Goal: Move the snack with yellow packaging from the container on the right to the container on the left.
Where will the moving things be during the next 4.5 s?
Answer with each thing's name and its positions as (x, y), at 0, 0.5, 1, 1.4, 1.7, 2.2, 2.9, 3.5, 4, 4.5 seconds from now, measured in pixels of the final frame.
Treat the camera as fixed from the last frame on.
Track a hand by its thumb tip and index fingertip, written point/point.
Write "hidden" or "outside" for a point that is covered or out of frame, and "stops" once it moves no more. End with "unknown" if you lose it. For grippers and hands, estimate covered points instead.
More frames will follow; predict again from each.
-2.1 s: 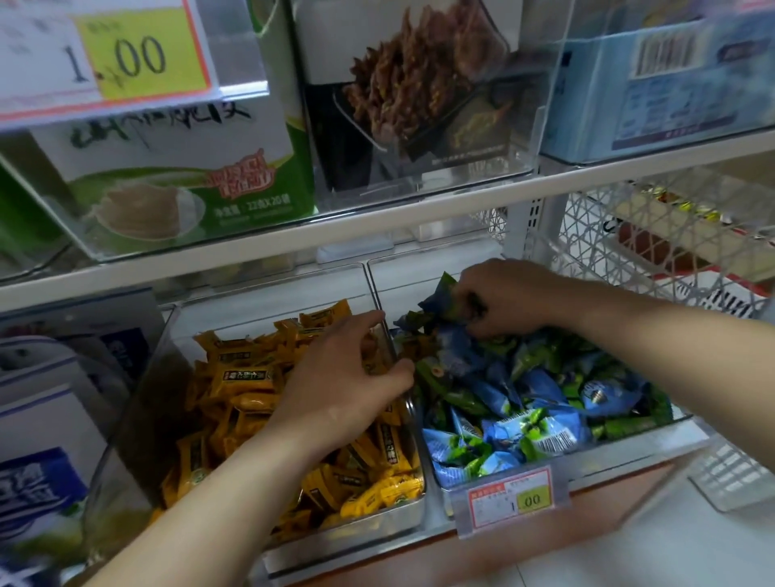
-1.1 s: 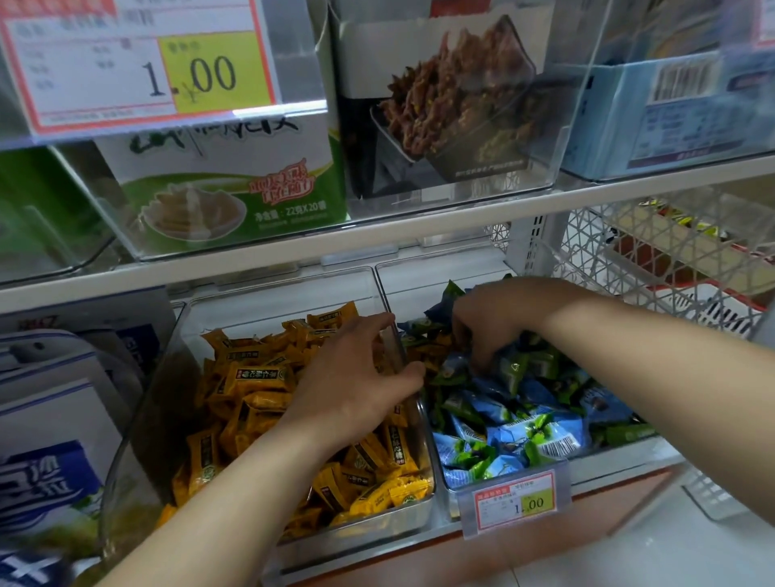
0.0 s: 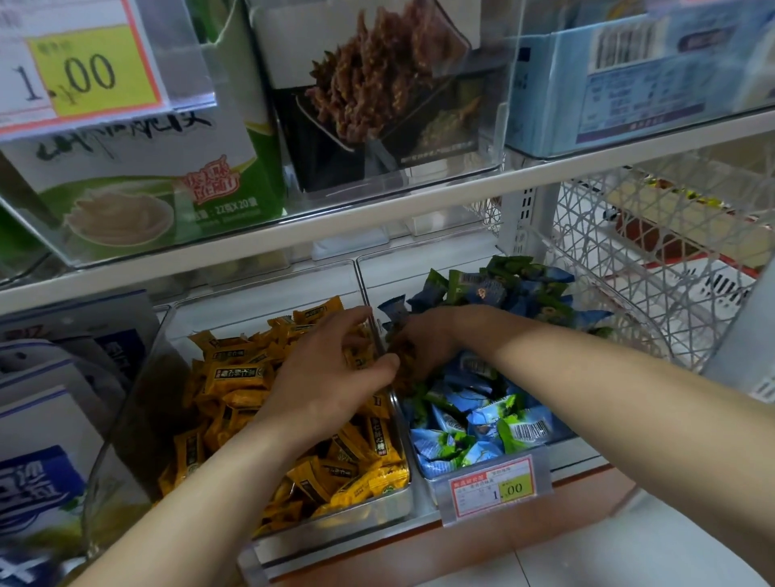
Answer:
bunch of yellow snack packets: (403, 357) (414, 336) (428, 309) (474, 293) (481, 294) (456, 303) (465, 318) (331, 301) (291, 336) hidden
left hand: (396, 357)/(377, 301) (399, 360)/(377, 303) (402, 350)/(374, 302) (492, 338)/(444, 264) (503, 316)/(472, 240) (471, 288)/(460, 268) (462, 303)/(462, 280) (315, 290)/(308, 279) (307, 350)/(303, 313) (382, 389)/(381, 373)
right hand: (402, 384)/(392, 358) (395, 389)/(410, 380) (401, 276)/(401, 289) (467, 250)/(457, 272) (484, 261)/(458, 283) (461, 263)/(451, 284) (489, 273)/(497, 271) (350, 289)/(344, 263) (416, 310)/(403, 306) (426, 362)/(421, 353)

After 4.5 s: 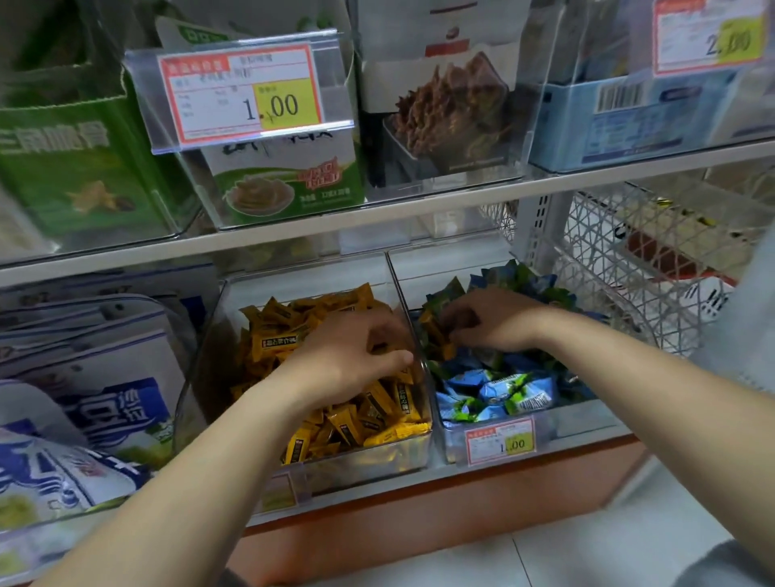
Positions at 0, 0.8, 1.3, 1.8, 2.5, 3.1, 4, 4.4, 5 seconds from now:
yellow snack packet: (436, 332) (399, 276) (357, 302) hidden hidden hidden hidden hidden hidden
yellow snack packet: hidden (433, 321) (399, 305) (368, 291) hidden hidden hidden hidden hidden
left hand: (413, 353)/(414, 340) (396, 284)/(397, 274) (366, 303)/(357, 284) (374, 286)/(379, 273) (438, 356)/(415, 303) (434, 356)/(411, 299) stops
right hand: (446, 341)/(442, 335) (440, 259)/(427, 266) (438, 318)/(442, 316) (432, 261)/(423, 265) (425, 368)/(410, 343) (453, 308)/(462, 263) (425, 340)/(421, 324) (435, 399)/(421, 362) (501, 301)/(503, 284)

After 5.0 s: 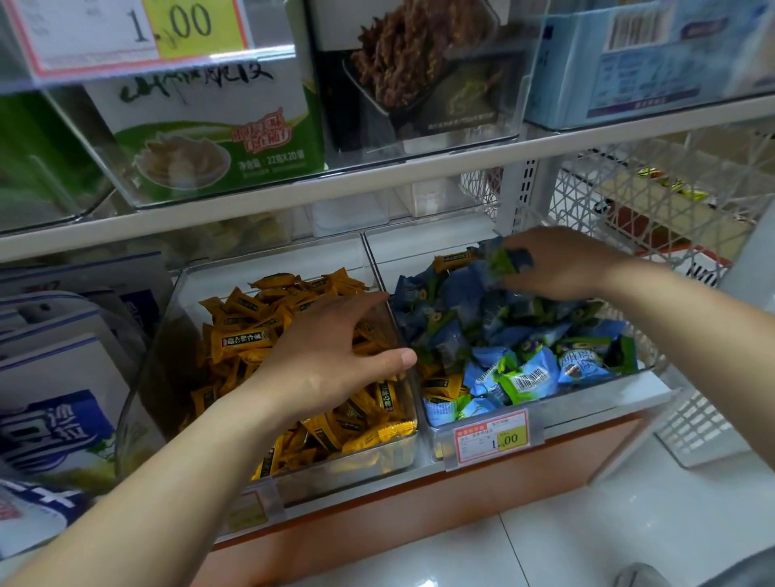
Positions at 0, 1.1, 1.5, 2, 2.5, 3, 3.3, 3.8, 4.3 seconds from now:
yellow snack packet: (453, 261) (398, 285) hidden hidden hidden hidden hidden hidden hidden
handful of blue-green snack packets: hidden hidden (448, 411) (445, 407) (492, 266) hidden hidden hidden hidden
left hand: (412, 353)/(390, 286) (420, 298)/(399, 267) (410, 344)/(395, 304) (417, 368)/(406, 320) stops
right hand: (488, 283)/(490, 265) (419, 260)/(412, 268) (440, 402)/(421, 382) (445, 406)/(432, 397) (483, 268)/(472, 252) (462, 392)/(445, 383) (433, 408)/(427, 368) (443, 433)/(402, 366) (423, 427)/(432, 398)

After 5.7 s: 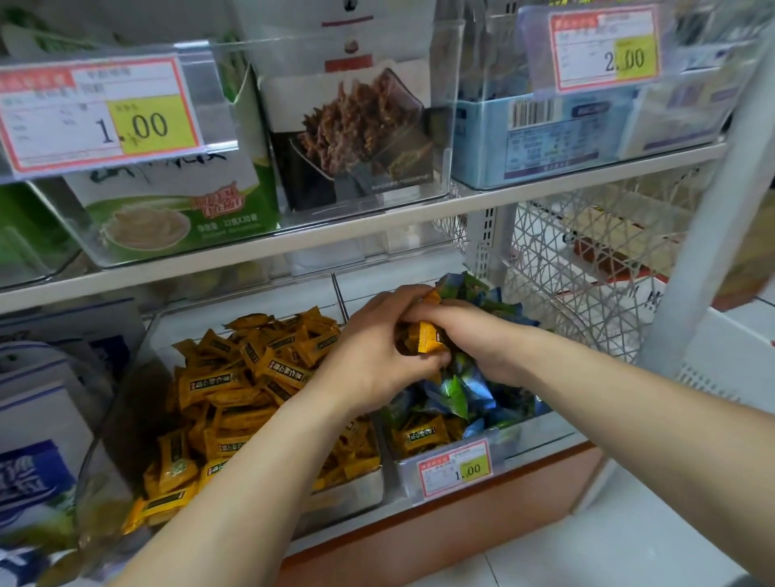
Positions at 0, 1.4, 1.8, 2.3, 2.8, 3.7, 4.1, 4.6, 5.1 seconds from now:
bunch of yellow snack packets: (423, 333) (245, 347) hidden hidden hidden hidden hidden hidden hidden
bunch of yellow snack packets: hidden hidden (402, 447) (402, 447) (402, 447) (403, 434) (408, 432) (404, 424) (399, 396)
handful of blue-green snack packets: hidden hidden hidden (433, 400) (452, 319) hidden hidden hidden hidden
left hand: (447, 358)/(432, 286) (271, 338)/(266, 306) (397, 399)/(362, 337) (380, 416)/(362, 342) (378, 415)/(364, 343) (378, 413)/(363, 342) (377, 412)/(361, 341) stops
right hand: (397, 311)/(385, 325) (326, 340)/(326, 297) (411, 426)/(393, 419) (429, 427)/(416, 381) (443, 346)/(438, 301) (419, 435)/(388, 428) (426, 446)/(406, 432) (411, 445)/(400, 426) (389, 412)/(386, 385)

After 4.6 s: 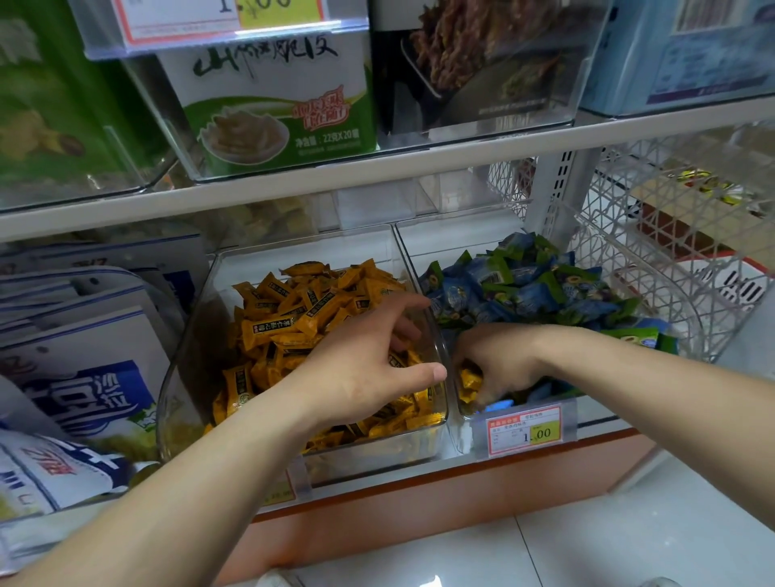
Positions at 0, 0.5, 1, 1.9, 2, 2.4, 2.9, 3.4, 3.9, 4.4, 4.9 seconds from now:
bunch of yellow snack packets: (470, 382) (473, 352) (484, 273) (353, 288) hidden hidden hidden hidden hidden hidden hidden
bunch of yellow snack packets: hidden hidden hidden (514, 394) (514, 394) (514, 394) (514, 391) (506, 369) (494, 289) (415, 274) (413, 294)
left hand: (446, 366)/(431, 293) (444, 362)/(433, 297) (480, 299)/(441, 222) (362, 282)/(354, 248) (414, 303)/(412, 274) (470, 344)/(443, 281) (463, 346)/(444, 283) (471, 349)/(450, 283) (501, 309)/(475, 249) (443, 276)/(430, 230) (441, 309)/(412, 259)
right hand: (466, 406)/(454, 386) (449, 370)/(445, 343) (456, 273)/(446, 266) (388, 267)/(390, 264) (426, 285)/(427, 279) (511, 390)/(496, 378) (518, 379)/(484, 391) (507, 387)/(516, 373) (472, 280)/(463, 275) (437, 240)/(430, 257) (457, 354)/(439, 340)

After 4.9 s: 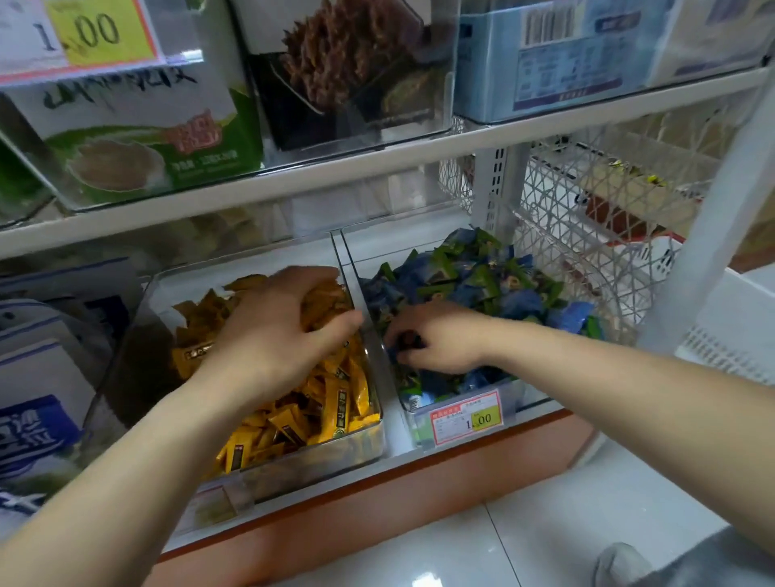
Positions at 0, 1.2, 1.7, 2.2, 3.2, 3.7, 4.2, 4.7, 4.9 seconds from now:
yellow snack packet: hidden hidden (392, 332) (296, 280) hidden hidden hidden hidden hidden
yellow snack packet: hidden hidden hidden hidden hidden (462, 286) (484, 279) (334, 280) (315, 281)
left hand: (363, 313)/(339, 266) (378, 340)/(357, 280) (377, 341)/(355, 283) (319, 287)/(311, 255) (472, 329)/(425, 306) (468, 285)/(446, 289) (485, 268)/(488, 268) (362, 280)/(347, 259) (336, 282)/(322, 251)
right hand: (399, 354)/(382, 342) (386, 361)/(378, 331) (389, 318)/(370, 316) (392, 282)/(389, 276) (530, 298)/(521, 261) (530, 298)/(521, 273) (497, 275)/(493, 244) (471, 312)/(463, 294) (475, 311)/(464, 294)

